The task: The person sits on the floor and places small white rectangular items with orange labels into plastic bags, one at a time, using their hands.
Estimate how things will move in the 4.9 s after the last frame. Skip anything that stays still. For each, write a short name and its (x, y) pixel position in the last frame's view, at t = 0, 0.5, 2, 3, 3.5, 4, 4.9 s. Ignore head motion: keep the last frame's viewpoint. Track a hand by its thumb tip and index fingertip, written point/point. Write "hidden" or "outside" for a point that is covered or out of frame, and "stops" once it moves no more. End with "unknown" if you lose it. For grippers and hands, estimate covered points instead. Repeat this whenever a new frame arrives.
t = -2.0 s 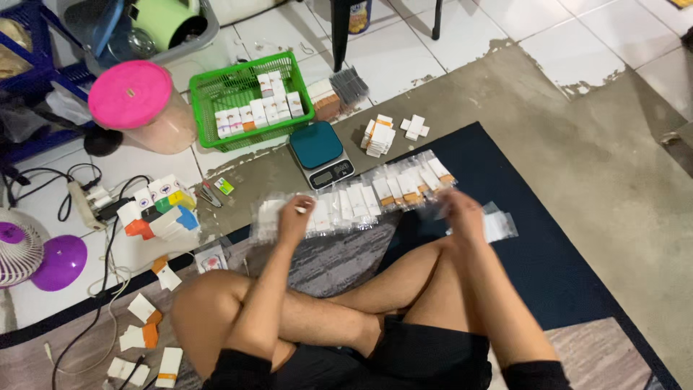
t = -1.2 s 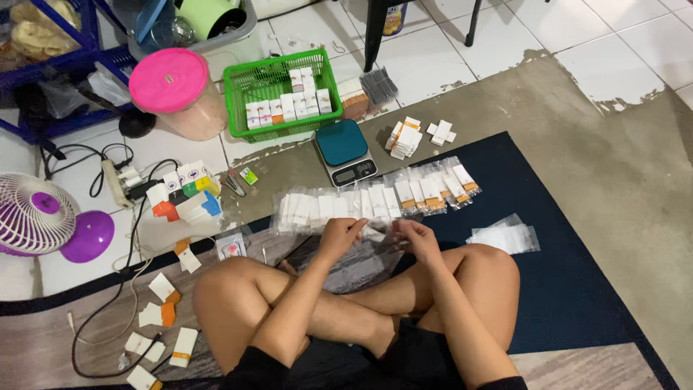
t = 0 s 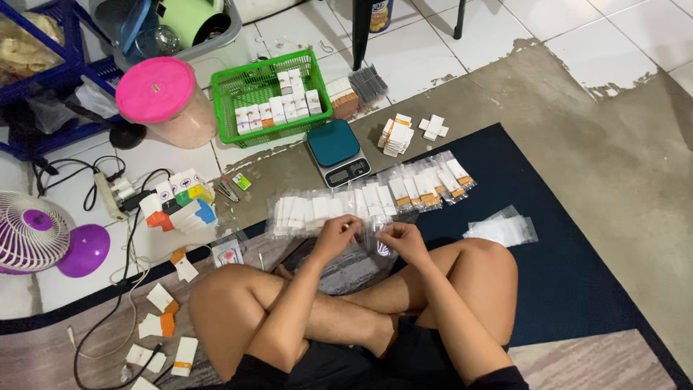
clear plastic bag: (374, 235) (371, 231) (374, 212) (379, 209) (376, 208) (376, 203) (369, 209)
small white rectangular packet: (434, 127) (434, 127) (434, 127) (461, 143) (485, 165) (475, 155) (390, 205)
left hand: (358, 223)/(363, 227) (357, 219)/(359, 218) (369, 212)/(370, 217) (372, 209)/(371, 214) (369, 210)/(370, 215) (369, 206)/(367, 208) (362, 213)/(362, 214)
right hand: (376, 235)/(378, 237) (379, 227)/(377, 225) (450, 135)/(441, 134) (472, 144)/(472, 141) (491, 170)/(496, 168) (488, 162)/(488, 158) (409, 205)/(408, 204)

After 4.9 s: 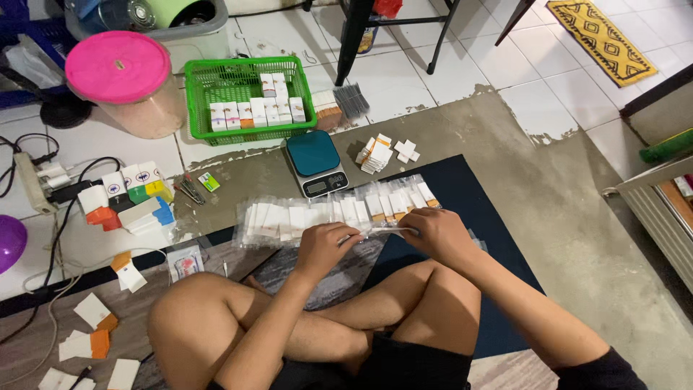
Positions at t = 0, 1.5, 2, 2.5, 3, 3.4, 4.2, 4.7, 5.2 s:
clear plastic bag: (374, 232) (354, 242) (311, 216) (262, 219) (259, 215) (263, 226) stops
small white rectangular packet: (392, 230) (354, 246) (312, 214) (262, 219) (262, 215) (266, 226) stops
clear plastic bag: hidden hidden hidden (452, 251) (461, 245) (458, 226) (388, 280) (397, 333) (413, 380)
left hand: (360, 234)/(358, 235) (349, 226)/(351, 225) (303, 214)/(301, 210) (275, 227)/(264, 221) (275, 223)/(257, 213) (312, 216)/(303, 203) (378, 271)/(379, 269) (373, 332)/(375, 330) (396, 382)/(395, 377)
right hand: (407, 230)/(405, 229) (358, 242)/(364, 219) (375, 224)/(374, 212) (452, 239)/(457, 235) (452, 248)/(451, 248) (467, 228)/(465, 226) (447, 250)/(405, 234) (415, 329)/(412, 328) outside/(418, 375)

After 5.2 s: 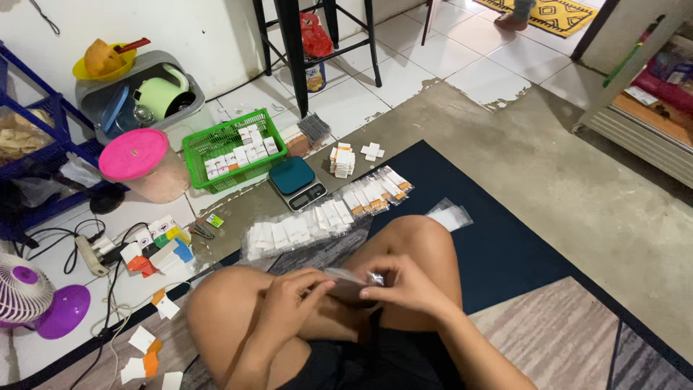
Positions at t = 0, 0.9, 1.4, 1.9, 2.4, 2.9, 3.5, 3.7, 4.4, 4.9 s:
clear plastic bag: (349, 284) (293, 162) (282, 155) (281, 163) (283, 177) (284, 173) (293, 176) (292, 177) (298, 175) (292, 178)
small white rectangular packet: (372, 152) (372, 152) (376, 154) (353, 143) (291, 168) (300, 160) (295, 173) (293, 174) (300, 175) (294, 179)
left hand: (332, 285)/(334, 284) (283, 169)/(284, 174) (280, 167)/(282, 166) (290, 173)/(286, 176) (292, 180)/(290, 182) (283, 174)/(288, 167) (296, 183)/(296, 178) stops
right hand: (359, 295)/(355, 282) (381, 153)/(380, 149) (378, 159)/(380, 152) (346, 150)/(351, 145) (292, 171)/(290, 165) (295, 169)/(297, 165) (301, 168)/(302, 161) (297, 168)/(296, 163) (313, 166)/(313, 164) (299, 181)/(295, 183)

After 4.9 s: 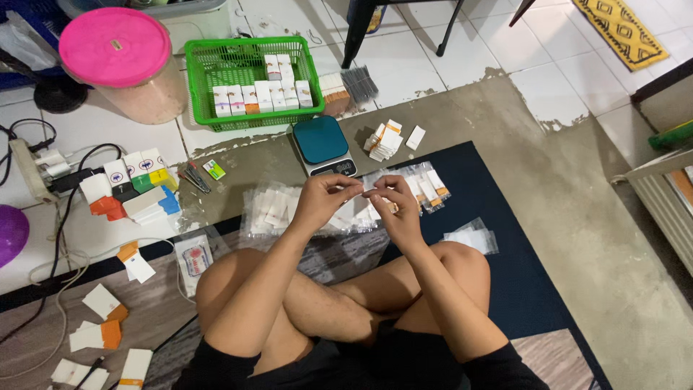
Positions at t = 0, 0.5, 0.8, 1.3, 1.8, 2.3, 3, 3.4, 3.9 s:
clear plastic bag: (366, 190) (358, 191) (339, 194) (268, 209) (262, 203) (272, 203) (267, 207) stops
small white rectangular packet: (366, 190) (358, 192) (340, 194) (271, 209) (264, 203) (274, 204) (268, 206) stops
clear plastic bag: hidden hidden hidden hidden (473, 235) (475, 236) (481, 209) (381, 215) (373, 202)
left hand: (364, 188)/(362, 181) (360, 189)/(355, 170) (335, 189)/(335, 183) (272, 209)/(264, 212) (269, 211)/(252, 199) (282, 207)/(260, 199) (312, 189)/(299, 180) (379, 207)/(378, 204) (362, 198)/(371, 188)
right hand: (370, 193)/(364, 193) (365, 187)/(368, 183) (360, 187)/(365, 171) (479, 215)/(483, 210) (469, 240)/(482, 230) (472, 239)/(474, 240) (493, 215)/(495, 217) (383, 208)/(387, 210) (383, 198)/(382, 202)

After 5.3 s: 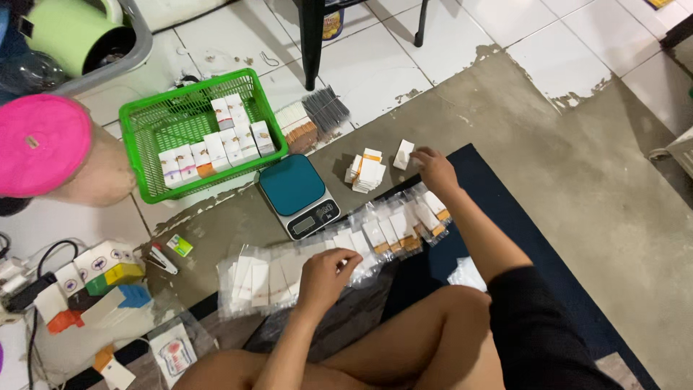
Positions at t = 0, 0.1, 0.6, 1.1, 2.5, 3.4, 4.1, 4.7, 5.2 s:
clear plastic bag: (366, 268) (365, 265) (369, 250) (369, 252) (343, 261) (318, 329) (297, 322) (333, 278) (283, 262)
small white rectangular packet: (404, 154) (404, 154) (405, 159) (408, 156) (400, 222) (324, 311) (303, 309) (334, 274) (284, 262)
left hand: (360, 258)/(361, 258) (361, 258)/(361, 257) (360, 250)/(362, 249) (359, 250)/(360, 251) (340, 256)/(344, 254) (327, 312)/(327, 304) (313, 284)/(310, 277) (323, 275)/(322, 267) (270, 263)/(266, 260)
right hand: (420, 164)/(413, 153) (411, 157)/(400, 152) (409, 166)/(403, 144) (412, 166)/(406, 148) (407, 231)/(406, 223) (358, 298)/(347, 275) (320, 305)/(317, 297) (337, 269)/(344, 268) (366, 246)/(362, 237)

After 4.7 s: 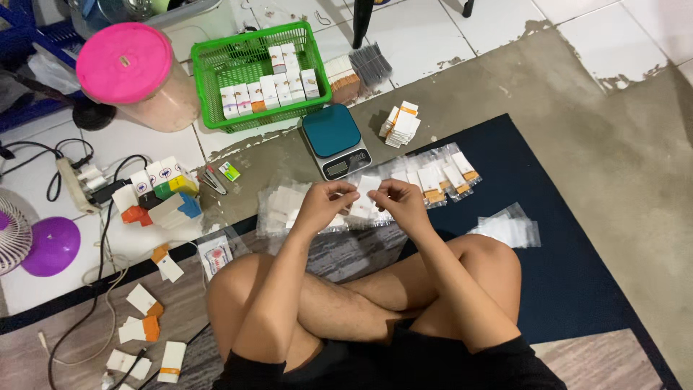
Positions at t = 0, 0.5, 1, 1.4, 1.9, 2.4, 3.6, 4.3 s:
clear plastic bag: (367, 193) (319, 198) (288, 199) (293, 201) (293, 204) (282, 208) (282, 208) hidden
small white rectangular packet: (368, 191) (320, 198) (288, 198) (294, 200) (293, 203) (283, 207) (283, 207) hidden
clear plastic bag: hidden hidden hidden (525, 229) (531, 226) (505, 186) (380, 220) (377, 190)
left hand: (357, 195)/(357, 191) (307, 199)/(303, 196) (309, 208)/(298, 201) (317, 209)/(296, 197) (317, 211)/(313, 203) (323, 205)/(321, 194) (369, 210)/(370, 213) (367, 174)/(365, 173)
right hand: (369, 195)/(376, 195) (397, 183)/(394, 176) (503, 169)/(504, 161) (508, 239)/(514, 238) (544, 226)/(545, 228) (513, 194)/(513, 192) (395, 210)/(392, 211) (389, 192)/(391, 180)

